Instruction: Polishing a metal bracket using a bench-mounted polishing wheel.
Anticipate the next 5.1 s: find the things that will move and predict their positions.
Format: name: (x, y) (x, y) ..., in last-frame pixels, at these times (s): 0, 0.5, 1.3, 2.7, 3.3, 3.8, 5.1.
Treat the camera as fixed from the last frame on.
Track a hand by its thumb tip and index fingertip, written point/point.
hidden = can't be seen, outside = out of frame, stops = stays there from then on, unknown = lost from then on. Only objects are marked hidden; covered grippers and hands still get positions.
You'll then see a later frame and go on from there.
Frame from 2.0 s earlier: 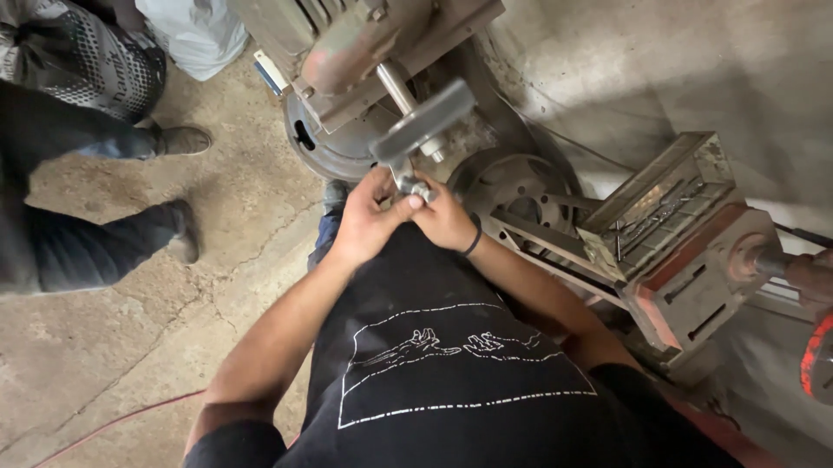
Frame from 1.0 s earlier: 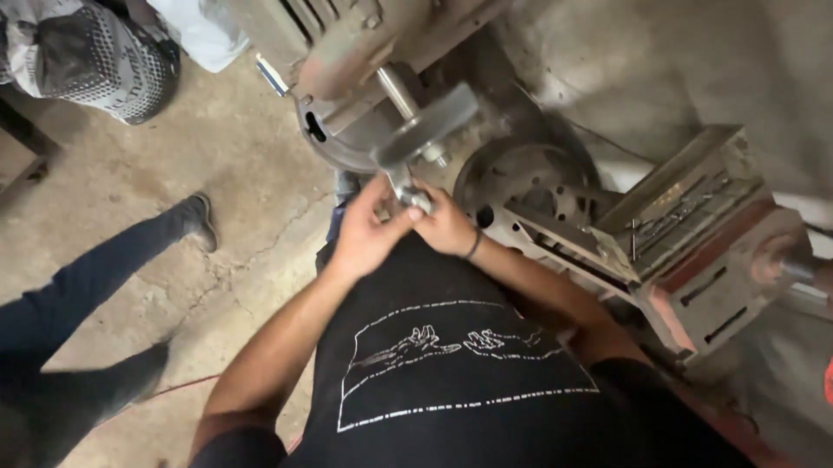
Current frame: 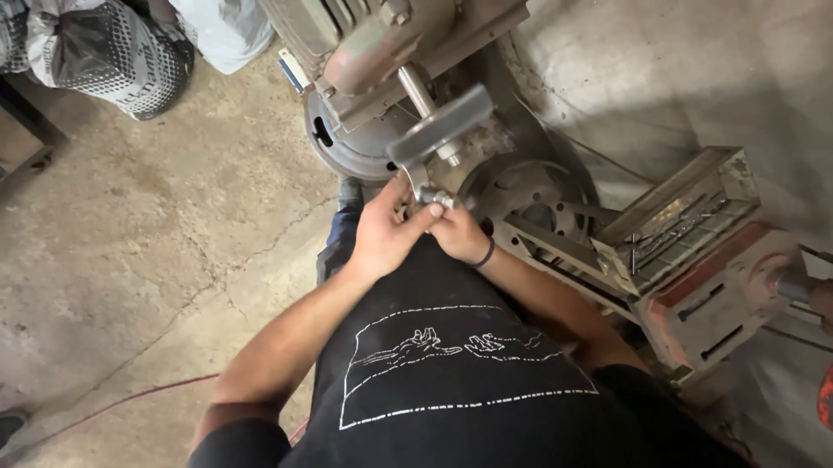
curved metal bracket with bolt: (426, 192) (410, 170) (412, 177) (400, 182) (407, 171) (405, 184) (422, 204)
left hand: (441, 202)/(420, 188) (422, 177)/(405, 151) (430, 185)/(409, 162) (411, 193)/(403, 163) (420, 197)/(408, 163) (408, 206)/(398, 174) (438, 234)/(416, 205)
right hand: (411, 200)/(418, 220) (398, 175)/(401, 195) (399, 185)/(399, 197) (390, 197)/(389, 198) (405, 180)/(406, 176) (397, 200)/(400, 190) (408, 233)/(417, 200)

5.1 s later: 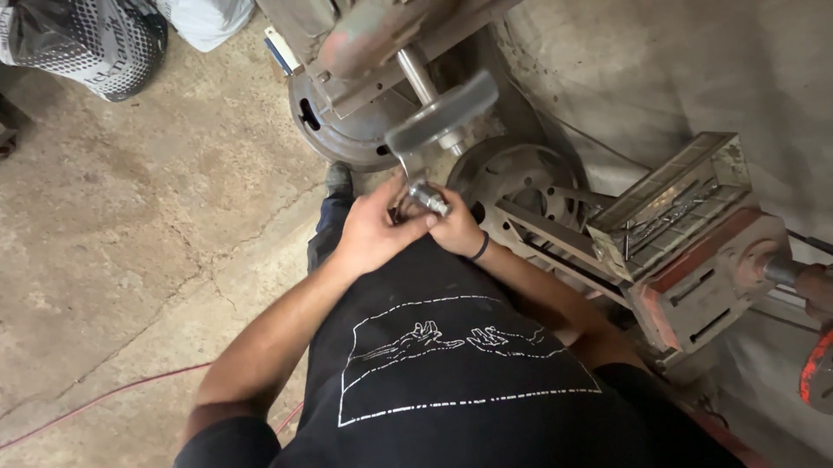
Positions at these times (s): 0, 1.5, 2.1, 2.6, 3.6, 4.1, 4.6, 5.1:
curved metal bracket with bolt: (419, 191) (414, 198) (406, 176) (406, 172) (425, 175) (412, 175) (422, 184) (413, 195)
left hand: (439, 224)/(415, 194) (389, 181)/(383, 174) (393, 201)/(402, 208) (398, 193)/(403, 201) (418, 189)/(419, 216) (424, 192)/(435, 236) (447, 193)/(448, 210) (402, 207)/(404, 186)
right hand: (404, 220)/(413, 186) (436, 188)/(451, 173) (422, 169)/(423, 165) (427, 164)/(425, 163) (429, 181)/(447, 188) (410, 191)/(405, 155) (415, 193)/(413, 170) (405, 205)/(406, 224)

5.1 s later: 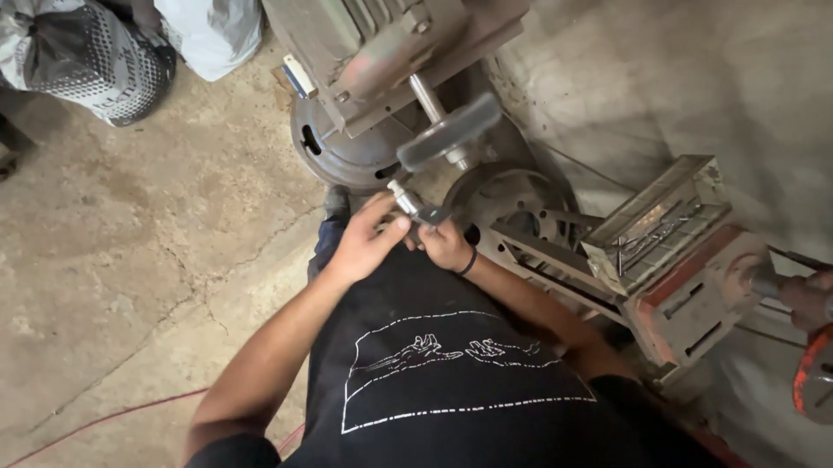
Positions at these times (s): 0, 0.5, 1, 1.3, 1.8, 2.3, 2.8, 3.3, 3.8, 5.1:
curved metal bracket with bolt: (419, 212) (422, 194) (419, 189) (422, 188) (427, 190) (410, 199) (415, 187) (416, 185) (416, 199) (442, 203)
left hand: (411, 222)/(412, 202) (407, 187)/(413, 188) (411, 183)/(414, 185) (414, 183)/(415, 189) (419, 187)/(417, 191) (411, 193)/(404, 189) (415, 189)/(420, 185) (418, 184)/(419, 193) (410, 195)/(417, 194) (431, 201)/(437, 195)
right hand: (411, 223)/(411, 241) (407, 206)/(397, 208) (400, 208)/(389, 199) (400, 209)/(386, 202) (413, 206)/(397, 203) (425, 205)/(430, 180) (430, 185)/(426, 183) (431, 182)/(425, 184) (433, 193)/(426, 191) (442, 200)/(435, 216)

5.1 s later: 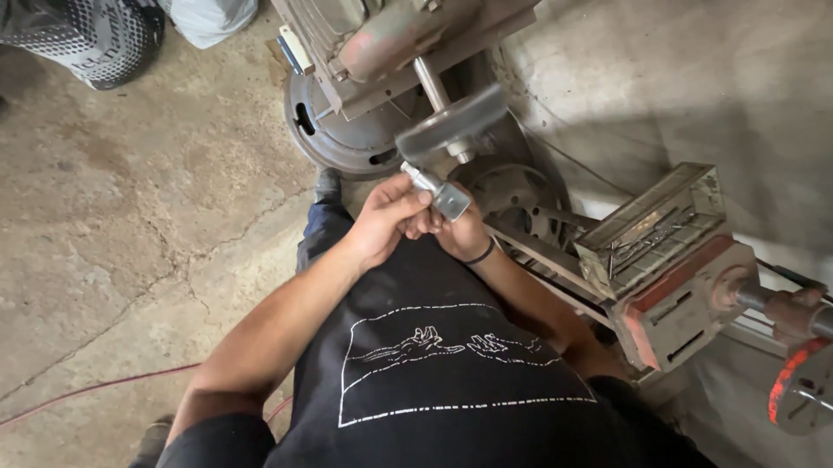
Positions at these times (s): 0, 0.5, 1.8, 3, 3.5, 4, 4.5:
curved metal bracket with bolt: (440, 194) (439, 171) (420, 196) (396, 167) (394, 175) (395, 185) (406, 187)
left hand: (430, 191)/(436, 185) (431, 176)/(438, 181) (426, 203)/(413, 200) (405, 179)/(378, 169) (400, 194)/(377, 173) (402, 167)/(415, 167) (398, 178)/(405, 184)
right hand: (440, 190)/(431, 206) (435, 188)/(433, 208) (445, 202)/(437, 182) (418, 181)/(406, 167) (403, 183)/(396, 186) (407, 185)/(397, 189) (390, 199)/(394, 189)

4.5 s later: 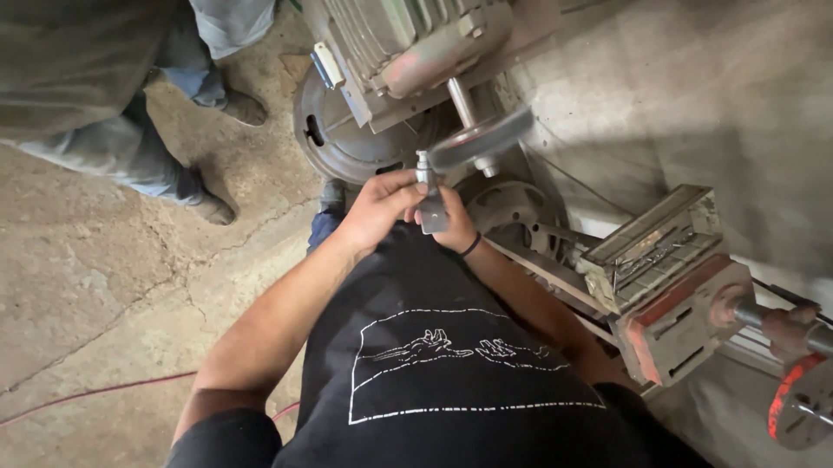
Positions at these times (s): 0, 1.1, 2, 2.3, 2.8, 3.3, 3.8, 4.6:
curved metal bracket with bolt: (429, 198) (427, 196) (421, 181) (420, 179) (409, 205) (422, 189) (422, 175) (421, 198)
left hand: (427, 188)/(432, 194) (427, 191)/(420, 188) (437, 188)/(421, 175) (434, 191)/(413, 172) (413, 187)/(424, 179) (432, 178)/(433, 184) (432, 173)/(421, 197) (427, 183)/(431, 185)
right hand: (410, 208)/(415, 199) (418, 218)/(435, 198) (431, 199)/(429, 185) (433, 195)/(423, 185) (422, 207)/(419, 195) (430, 199)/(424, 190) (423, 188)/(413, 199) (425, 200)/(425, 196)

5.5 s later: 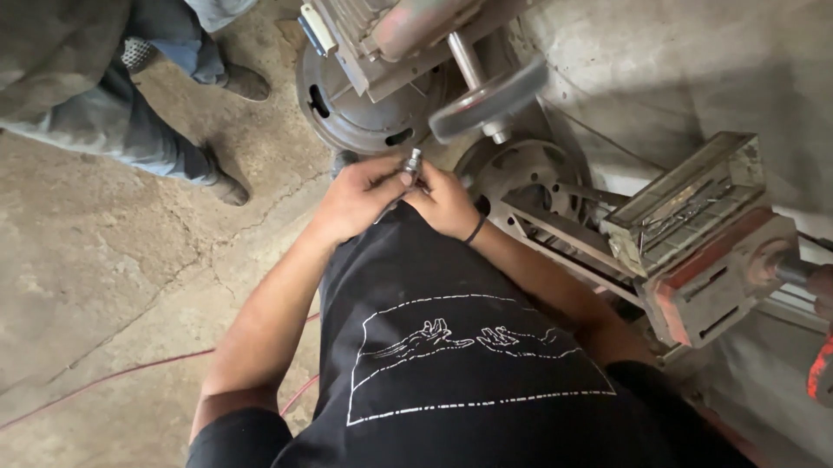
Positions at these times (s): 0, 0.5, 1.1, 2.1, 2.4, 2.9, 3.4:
curved metal bracket with bolt: (406, 175) (418, 161) (417, 159) (423, 213) (426, 211) (405, 313) (309, 357)
left hand: (416, 175)/(415, 166) (433, 174)/(430, 153) (431, 169)/(429, 141) (445, 229)/(454, 200) (426, 193)/(425, 191) (381, 314)/(389, 299) (282, 346)/(291, 343)
right hand: (404, 184)/(406, 180) (427, 169)/(428, 169) (426, 166)/(424, 164) (428, 194)/(434, 192) (438, 219)/(439, 209) (422, 304)/(409, 290) (296, 255)/(280, 230)

